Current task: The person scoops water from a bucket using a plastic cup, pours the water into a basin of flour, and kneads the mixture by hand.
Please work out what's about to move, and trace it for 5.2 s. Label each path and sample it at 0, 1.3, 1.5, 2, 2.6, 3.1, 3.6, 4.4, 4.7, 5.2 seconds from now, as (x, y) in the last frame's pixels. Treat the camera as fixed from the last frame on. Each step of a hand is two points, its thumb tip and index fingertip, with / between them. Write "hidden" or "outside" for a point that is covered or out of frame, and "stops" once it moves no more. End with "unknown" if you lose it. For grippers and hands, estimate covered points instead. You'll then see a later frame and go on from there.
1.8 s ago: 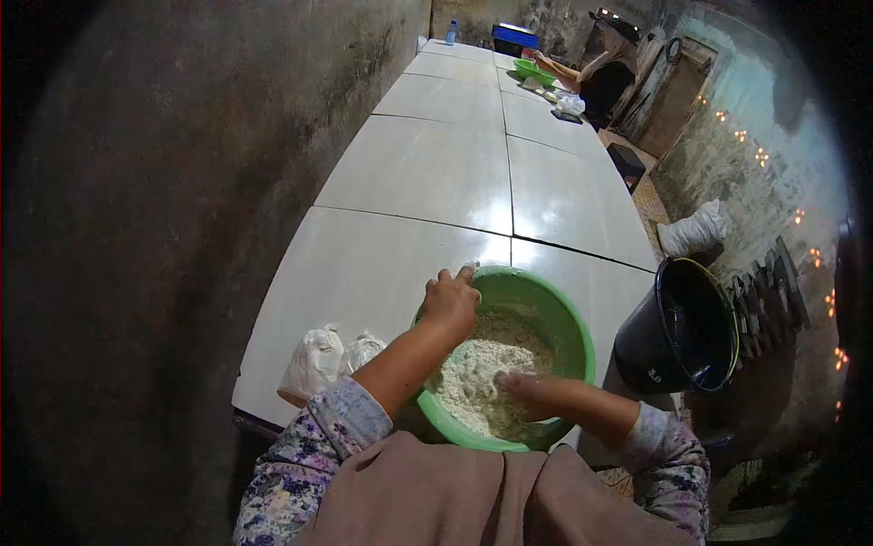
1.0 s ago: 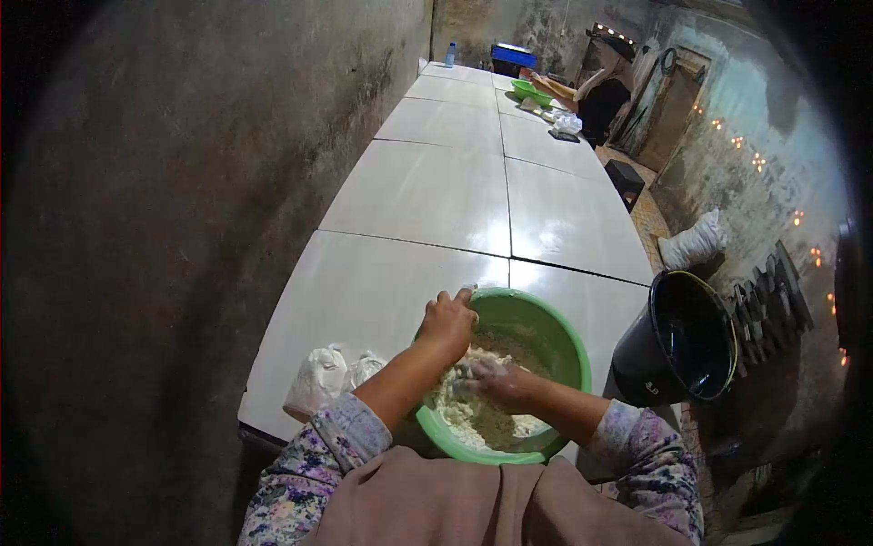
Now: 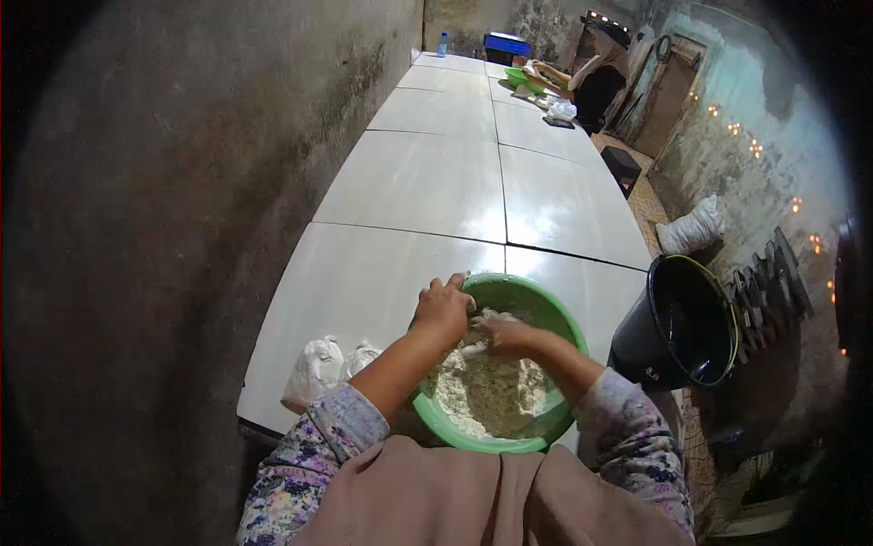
right hand: (483, 355)/(469, 327) (501, 387)/(478, 373) (500, 360)/(495, 346) (519, 362)/(500, 347) (492, 366)/(479, 359) (519, 380)/(508, 353) (498, 368)/(482, 352) (509, 395)/(490, 377) (530, 379)/(499, 364) (502, 409)/(482, 381)

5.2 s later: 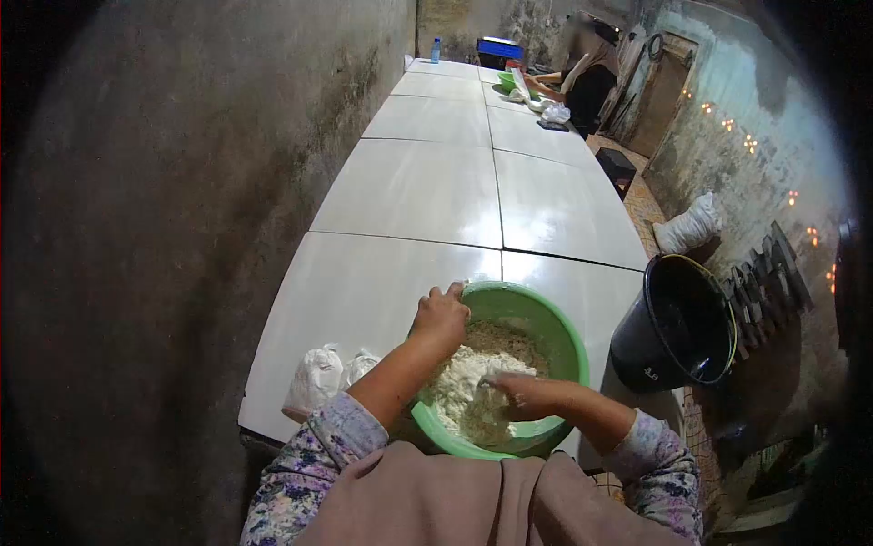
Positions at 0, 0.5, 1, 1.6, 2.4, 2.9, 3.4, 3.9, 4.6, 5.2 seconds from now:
right hand: (501, 414)/(481, 386) (498, 384)/(476, 379) (481, 401)/(467, 389) (495, 408)/(474, 390) (531, 349)/(513, 335) (529, 343)/(525, 335) (522, 340)/(519, 331) (478, 410)/(461, 394) (520, 371)/(512, 365) (473, 411)/(467, 395)

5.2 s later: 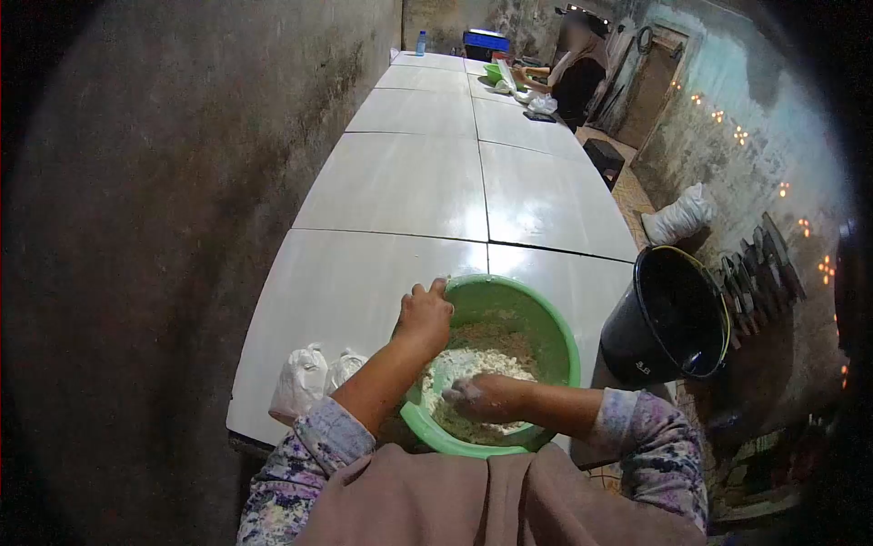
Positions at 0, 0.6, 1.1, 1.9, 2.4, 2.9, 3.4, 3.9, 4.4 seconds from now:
right hand: (461, 409)/(455, 393) (505, 376)/(497, 350) (479, 390)/(455, 375) (513, 423)/(484, 391) (485, 400)/(463, 389) (496, 401)/(488, 391) (492, 394)/(475, 378) (491, 394)/(474, 382) (494, 388)/(470, 375)

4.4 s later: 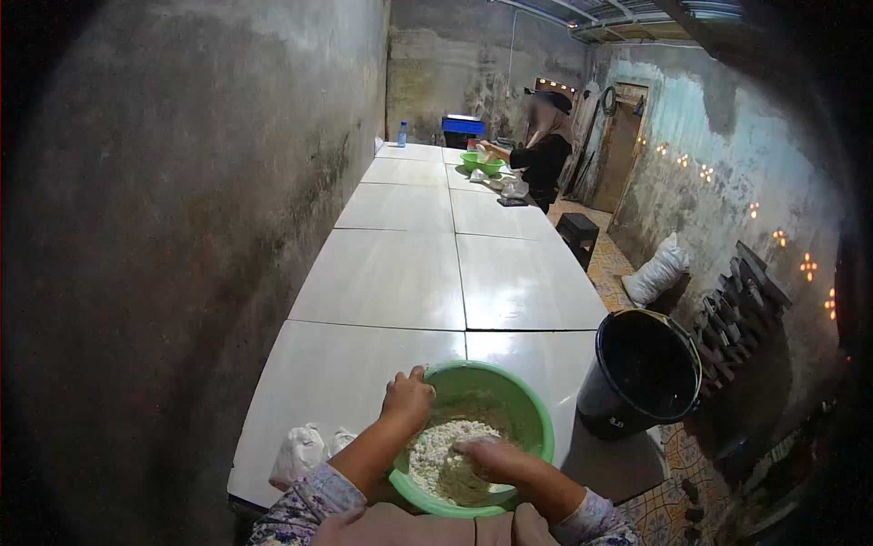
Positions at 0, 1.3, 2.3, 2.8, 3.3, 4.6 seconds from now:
right hand: (473, 454)/(451, 445) (477, 463)/(461, 458) (476, 432)/(473, 428) (452, 443)/(433, 433) (467, 435)/(458, 425) (472, 439)/(462, 431)

